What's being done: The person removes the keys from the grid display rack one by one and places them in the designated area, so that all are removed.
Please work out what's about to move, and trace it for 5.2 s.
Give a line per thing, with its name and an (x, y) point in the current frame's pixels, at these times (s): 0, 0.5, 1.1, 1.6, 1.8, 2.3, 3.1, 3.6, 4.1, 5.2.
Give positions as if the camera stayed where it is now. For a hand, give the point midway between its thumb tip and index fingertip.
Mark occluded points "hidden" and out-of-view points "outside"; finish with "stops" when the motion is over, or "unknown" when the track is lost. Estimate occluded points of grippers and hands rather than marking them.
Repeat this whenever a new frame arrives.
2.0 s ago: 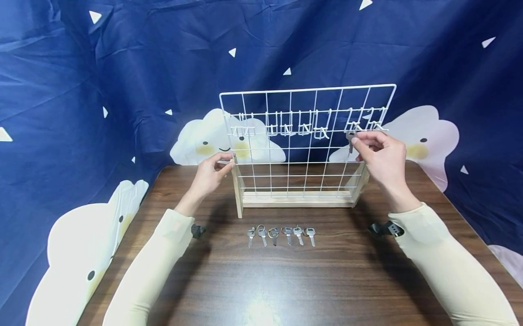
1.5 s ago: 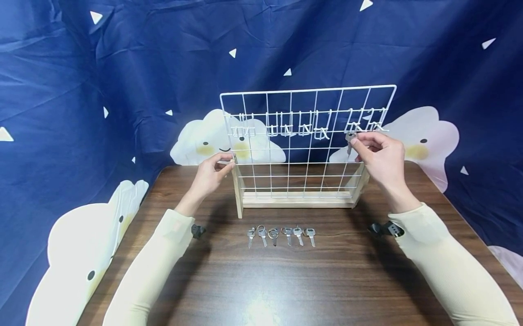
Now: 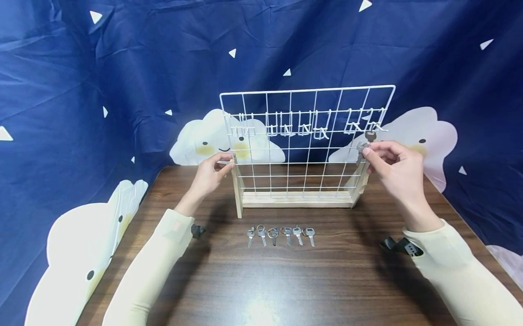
silver key with ring: (362, 149) (353, 164) (340, 181) (332, 193) (329, 198) (328, 205) (322, 218) (322, 225) (320, 232) (320, 234)
right hand: (371, 150) (361, 162) (347, 178) (341, 188) (338, 193) (336, 200) (331, 215) (330, 222) (328, 227) (331, 226)

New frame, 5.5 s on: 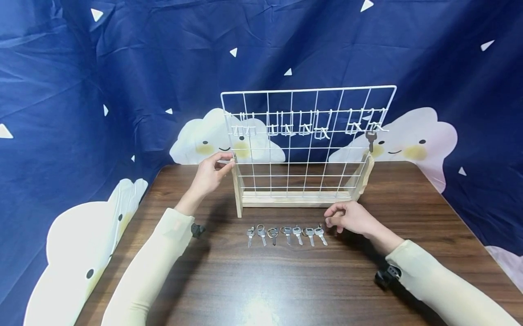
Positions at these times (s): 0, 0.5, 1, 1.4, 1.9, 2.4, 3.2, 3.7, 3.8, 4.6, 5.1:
right hand: (333, 219) (337, 209) (341, 199) (346, 189) (354, 175) (368, 160) (383, 142) (379, 138) (378, 138) (381, 141) (385, 145)

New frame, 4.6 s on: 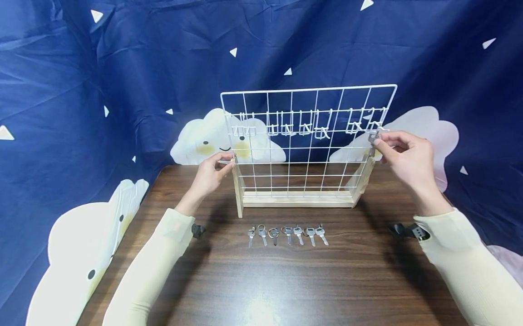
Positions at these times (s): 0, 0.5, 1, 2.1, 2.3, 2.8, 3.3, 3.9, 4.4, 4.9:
silver key with ring: (373, 141) (377, 144) (380, 146) (375, 160) (371, 164) (362, 174) (355, 183) (347, 195) (344, 201) (338, 211)
right hand: (382, 140) (386, 144) (390, 145) (384, 157) (379, 162) (370, 173) (363, 181) (356, 191) (353, 198) (347, 206)

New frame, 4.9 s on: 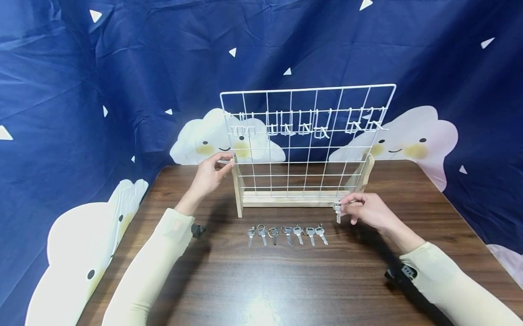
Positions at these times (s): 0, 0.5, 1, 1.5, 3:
silver key with ring: (337, 211) (334, 217) (333, 224) (331, 230) (332, 233)
right hand: (346, 206) (344, 214) (341, 221) (340, 227) (341, 225)

